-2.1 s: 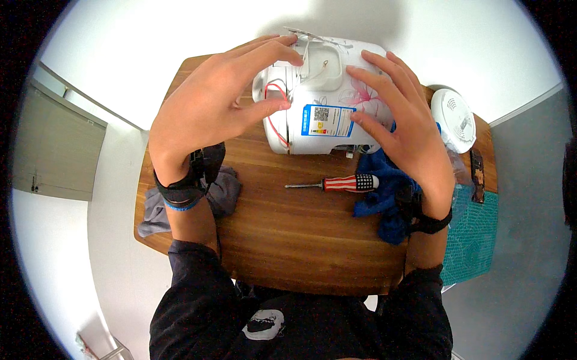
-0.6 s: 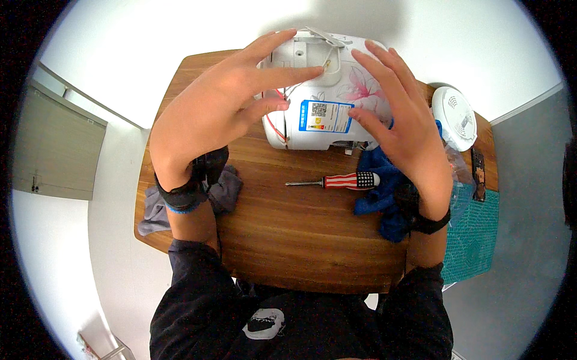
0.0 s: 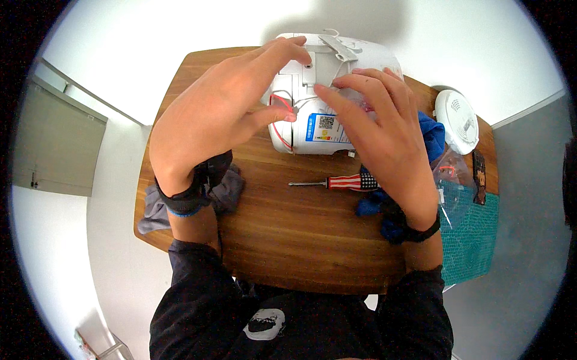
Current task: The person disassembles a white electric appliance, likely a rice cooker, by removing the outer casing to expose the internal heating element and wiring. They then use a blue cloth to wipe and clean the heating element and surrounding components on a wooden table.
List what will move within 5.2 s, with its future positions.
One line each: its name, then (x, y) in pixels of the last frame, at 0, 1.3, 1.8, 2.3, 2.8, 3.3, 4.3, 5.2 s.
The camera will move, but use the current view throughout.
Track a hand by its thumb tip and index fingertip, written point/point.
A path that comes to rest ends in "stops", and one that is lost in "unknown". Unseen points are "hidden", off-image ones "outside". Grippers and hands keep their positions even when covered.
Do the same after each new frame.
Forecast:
white floral rice cooker with hinged lid: (332, 93) (343, 83) (340, 85) (339, 85) (338, 75) (337, 75) (342, 73) (324, 80)
bundle of red and white wires: (287, 103) (333, 121) (336, 114) (349, 125) (335, 113) (335, 117) (349, 114) (293, 151)
left hand: (287, 117)/(307, 60) (293, 110)/(317, 31) (266, 87)/(277, 52) (268, 110)/(278, 101) (279, 99)/(285, 81) (272, 85)/(281, 78) (249, 81)/(261, 70) (292, 105)/(311, 46)
right hand: (349, 119)/(326, 91) (374, 147)/(383, 142) (376, 115)/(381, 108) (380, 111)/(381, 102) (363, 104)/(365, 97) (362, 108)/(363, 100) (389, 106)/(388, 96) (333, 123)/(333, 120)

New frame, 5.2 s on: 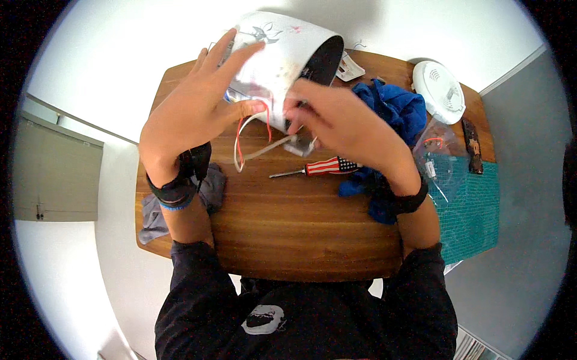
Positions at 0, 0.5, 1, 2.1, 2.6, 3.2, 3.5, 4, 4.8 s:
bundle of red and white wires: (257, 142) (312, 103) (307, 128) (292, 138) (271, 151) stops
round heating plate with switch lever: hidden (271, 94) (271, 94) (271, 94) (279, 78) (283, 80) (282, 87) (281, 88) (284, 94)
left hand: (254, 100)/(261, 41) (248, 98)/(215, 41) (246, 84)/(224, 33) (230, 37)/(211, 40) (237, 39)/(217, 43) (252, 43)/(227, 42) (261, 53)/(237, 40) (264, 53)/(240, 34) (275, 71)/(246, 46)
right hand: (294, 109)/(295, 107) (353, 79)/(359, 79) (329, 126)/(324, 112) (297, 139)/(296, 121) (289, 128)/(291, 119) (284, 126)/(290, 118) (290, 129)/(296, 121) (322, 118)/(325, 107) (294, 110)/(303, 102)

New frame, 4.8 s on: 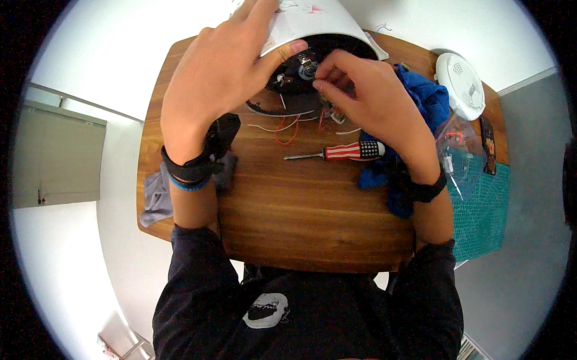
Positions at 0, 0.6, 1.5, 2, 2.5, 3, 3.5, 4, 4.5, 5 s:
white floral rice cooker with hinged lid: (307, 47) (316, 33) (302, 48) (287, 53) (294, 53) (300, 50) (299, 41) (295, 31) (302, 36) (307, 37)
round heating plate with switch lever: (309, 69) (309, 73) (308, 81) (297, 78) (301, 77) (303, 80) (307, 71) (297, 32) (304, 35) (307, 36)
left hand: (299, 43)/(266, 15) (280, 76)/(302, 7) (274, 39)/outside (265, 13)/outside (279, 20)/outside (290, 29)/outside (290, 32)/outside (242, 7)/outside (253, 8)/(239, 3) (263, 10)/(248, 1)
right hand: (317, 88)/(326, 80) (324, 106)/(329, 97) (339, 91)/(326, 74) (331, 65)/(319, 51) (329, 74)/(325, 58) (339, 86)/(330, 70) (324, 75)/(330, 58) (279, 69)/(295, 50) (283, 62)/(302, 53) (285, 61)/(304, 54)

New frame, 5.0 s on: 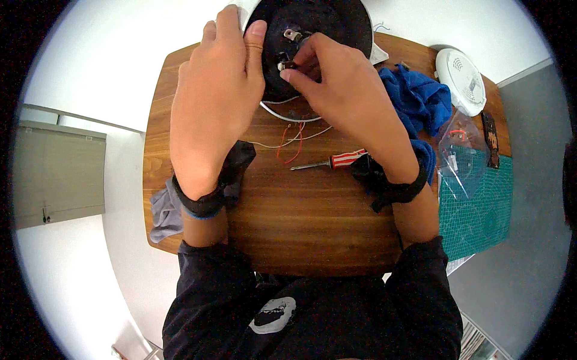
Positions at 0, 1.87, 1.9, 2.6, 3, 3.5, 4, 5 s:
white floral rice cooker with hinged lid: (307, 49) (306, 56) (308, 56) (303, 54) (305, 57) (301, 53) (289, 46) (308, 59)
round heating plate with switch lever: (307, 47) (307, 51) (308, 51) (303, 48) (306, 51) (300, 49) (287, 43) (309, 55)
left hand: (259, 23)/(241, 12) (266, 21)/(233, 10) (268, 21)/(235, 9) (257, 18)/(228, 12) (261, 22)/(227, 15) (250, 27)/(233, 15) (227, 26)/(222, 24) (263, 20)/(236, 14)
right hand: (285, 74)/(303, 65) (282, 84)/(279, 55) (283, 85)/(279, 56) (287, 74)/(296, 56) (278, 75)/(291, 65) (287, 76)/(289, 68) (301, 62)/(295, 39) (320, 50)/(302, 40)

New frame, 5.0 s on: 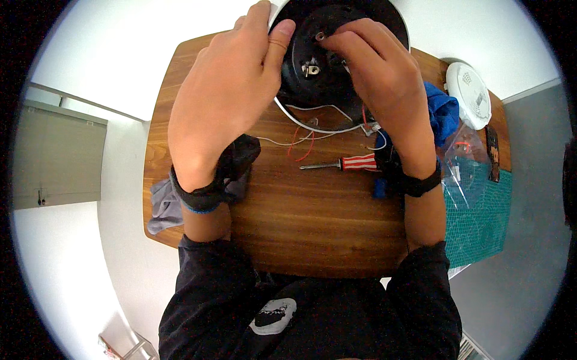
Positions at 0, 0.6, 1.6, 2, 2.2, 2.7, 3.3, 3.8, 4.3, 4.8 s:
round heating plate with switch lever: (335, 56) (336, 53) (339, 58) (340, 56) (339, 56) (332, 57) (338, 59) (337, 55) (340, 58) (353, 50)
left hand: (301, 14)/(269, 5) (301, 14)/(276, 9) (297, 18)/(272, 5) (290, 35)/(272, 6) (294, 39)/(266, 19) (283, 33)/(260, 40) (287, 39)/(270, 31) (288, 37)/(256, 50) (298, 38)/(262, 52) (306, 46)/(281, 13)
right hand: (346, 51)/(331, 40) (338, 43)/(336, 37) (335, 60)/(333, 40) (356, 64)/(354, 52) (358, 63)/(357, 52) (363, 65)/(361, 51) (349, 65)/(348, 55) (357, 93)/(356, 63) (361, 74)/(348, 50) (375, 68)/(359, 44)

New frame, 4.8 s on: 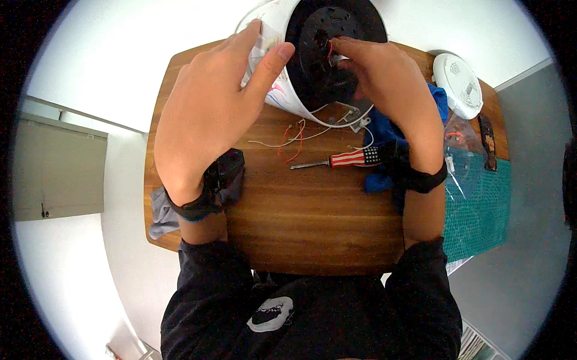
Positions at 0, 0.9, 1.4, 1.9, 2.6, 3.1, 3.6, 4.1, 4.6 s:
white floral rice cooker with hinged lid: (316, 56) (322, 60) (331, 61) (331, 54) (340, 68) (336, 92) (326, 78) (322, 56) (333, 58)
round heating plate with switch lever: (332, 49) (336, 57) hidden hidden hidden hidden hidden (260, 41) (260, 41)
left hand: (280, 50)/(258, 22) (286, 65)/(262, 28) (311, 68)/(317, 29) (319, 68)/(283, 12) (305, 71)/(273, 24) (275, 128)/(268, 37) (249, 107)/(230, 47) (225, 118)/(201, 91) (223, 127)/(210, 112)
right hand: (355, 65)/(337, 44) (354, 70)/(336, 53) (381, 79)/(368, 69) (380, 66)/(371, 57) (385, 78)/(380, 71) (413, 82)/(390, 69) (366, 114)/(383, 61) (349, 122)/(366, 64) (360, 123)/(361, 83)

